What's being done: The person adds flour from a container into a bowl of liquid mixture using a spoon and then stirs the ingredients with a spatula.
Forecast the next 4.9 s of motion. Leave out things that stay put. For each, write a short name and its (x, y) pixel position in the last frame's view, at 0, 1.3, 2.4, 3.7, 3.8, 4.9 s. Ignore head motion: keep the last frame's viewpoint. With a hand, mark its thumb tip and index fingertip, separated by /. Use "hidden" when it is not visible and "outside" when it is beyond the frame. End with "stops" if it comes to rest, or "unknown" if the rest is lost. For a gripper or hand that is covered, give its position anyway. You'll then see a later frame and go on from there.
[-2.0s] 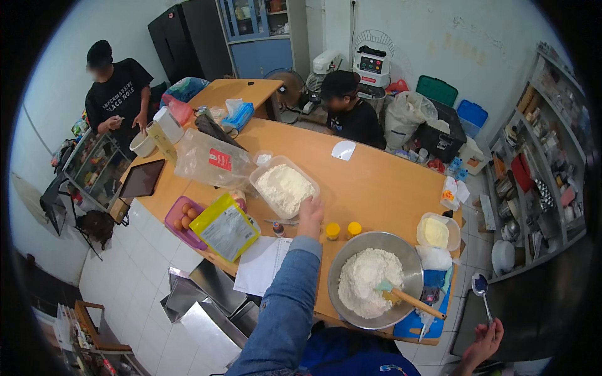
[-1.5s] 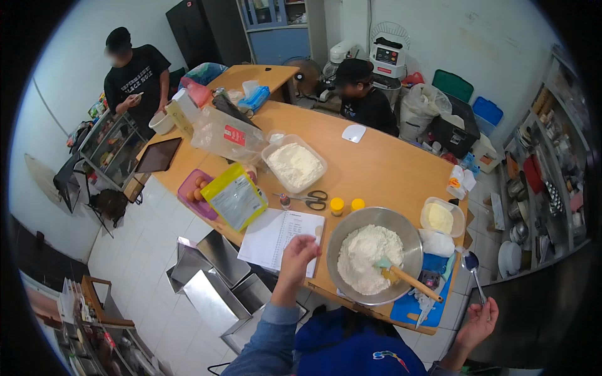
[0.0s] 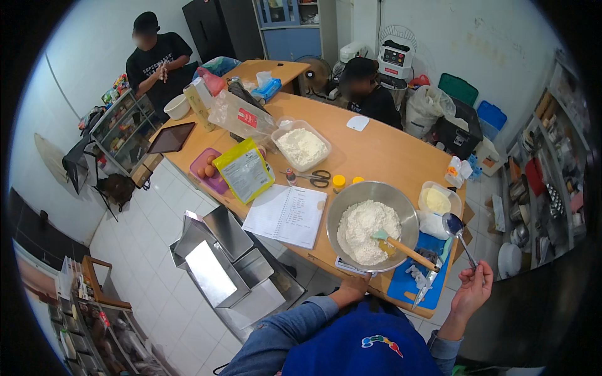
metal spoon: (461, 239) (387, 230) (400, 220) (391, 236) (390, 236) (396, 232)
right hand: (482, 268)/(481, 262) (407, 231)/(407, 228) (424, 222)/(425, 219) (411, 233)/(412, 229) (410, 233)/(410, 229) (422, 232)/(422, 229)

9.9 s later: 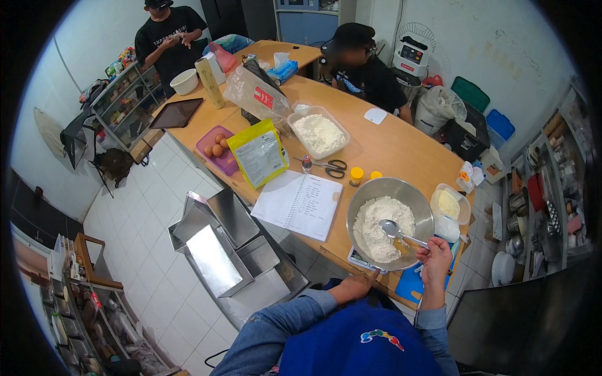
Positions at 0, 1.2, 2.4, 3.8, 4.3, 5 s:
metal spoon: (404, 236) (410, 229) (444, 235) (472, 234) (468, 242) (467, 237)
right hand: (432, 240)/(432, 239) (428, 246)/(426, 243) (465, 255)/(464, 252) (493, 255)/(495, 253) (490, 263)/(491, 261) (489, 256)/(490, 254)

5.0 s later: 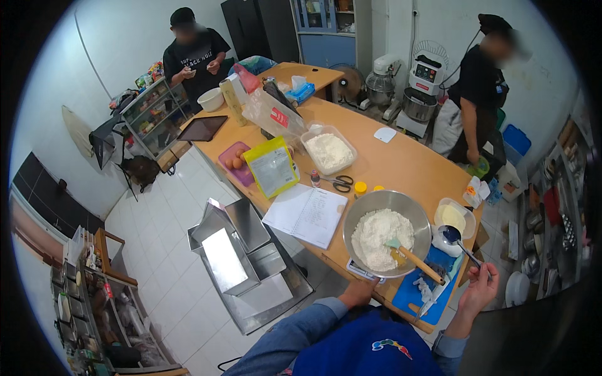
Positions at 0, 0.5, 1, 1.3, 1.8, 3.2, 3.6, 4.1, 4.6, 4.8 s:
metal spoon: (463, 246) (458, 250) (454, 254) (450, 253) (444, 251) (443, 247) (404, 242) (484, 260) (466, 250) hidden
left hand: (368, 292)/(376, 277) (365, 296)/(377, 277) (364, 295)/(377, 278) (365, 296)/(379, 278) (361, 298)/(378, 283) (318, 234)/(314, 218) (313, 233)/(310, 218) (313, 233)/(307, 217) (306, 264)/(295, 246) (299, 280)/(288, 263)
right hand: (486, 266)/(487, 264) (481, 271)/(482, 270) (476, 274)/(477, 272) (472, 272)/(474, 271) (467, 270)/(469, 269) (467, 266)/(469, 265) (416, 259)/(417, 255) (504, 272)/(508, 273) (449, 249)/(452, 244) (442, 249)/(445, 244)

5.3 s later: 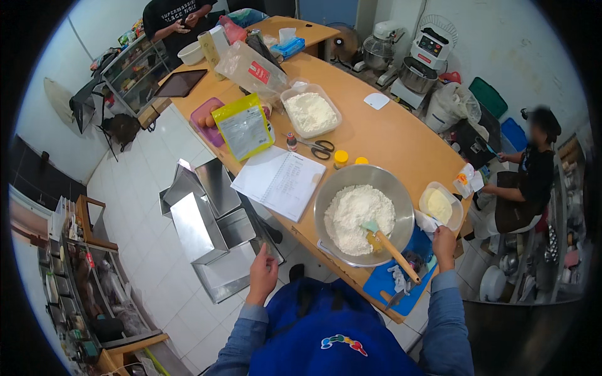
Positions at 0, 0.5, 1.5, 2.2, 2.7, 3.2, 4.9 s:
metal spoon: hidden hidden (368, 239) (384, 234) (391, 244) (378, 240) (381, 240)
small plastic bag of white powder: (427, 222) (444, 218) (336, 214) (343, 212) (329, 195) (338, 200) (338, 194)
left hand: (276, 262)/(266, 244) (302, 247)/(297, 233) (299, 190)/(352, 188) (335, 199)/(352, 199) (328, 190)/(324, 169) (340, 202)/(327, 173) (337, 185)/(338, 174)
right hand: (436, 232)/(437, 233) (460, 222)/(463, 221) (371, 230)/(371, 226) (391, 222)/(391, 218) (421, 242)/(416, 242) (405, 244)/(402, 243) (404, 246)/(402, 245)

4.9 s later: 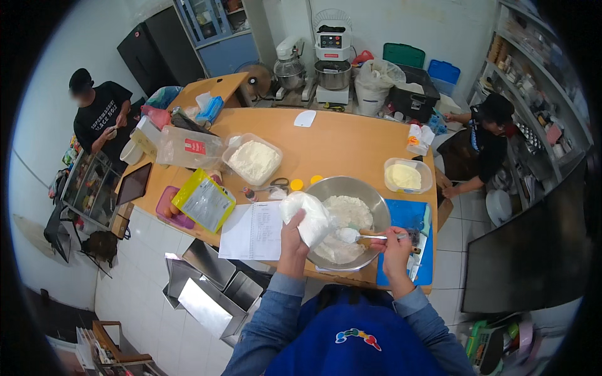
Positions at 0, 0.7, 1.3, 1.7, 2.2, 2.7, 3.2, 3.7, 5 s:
right hand: (389, 229)/(388, 229) (398, 229)/(396, 228) (375, 249)/(376, 245) (394, 242)/(395, 236) (391, 242)/(392, 239) (387, 242)/(388, 239) (382, 241)/(382, 238) (380, 241)/(380, 238) (394, 233)/(393, 232)

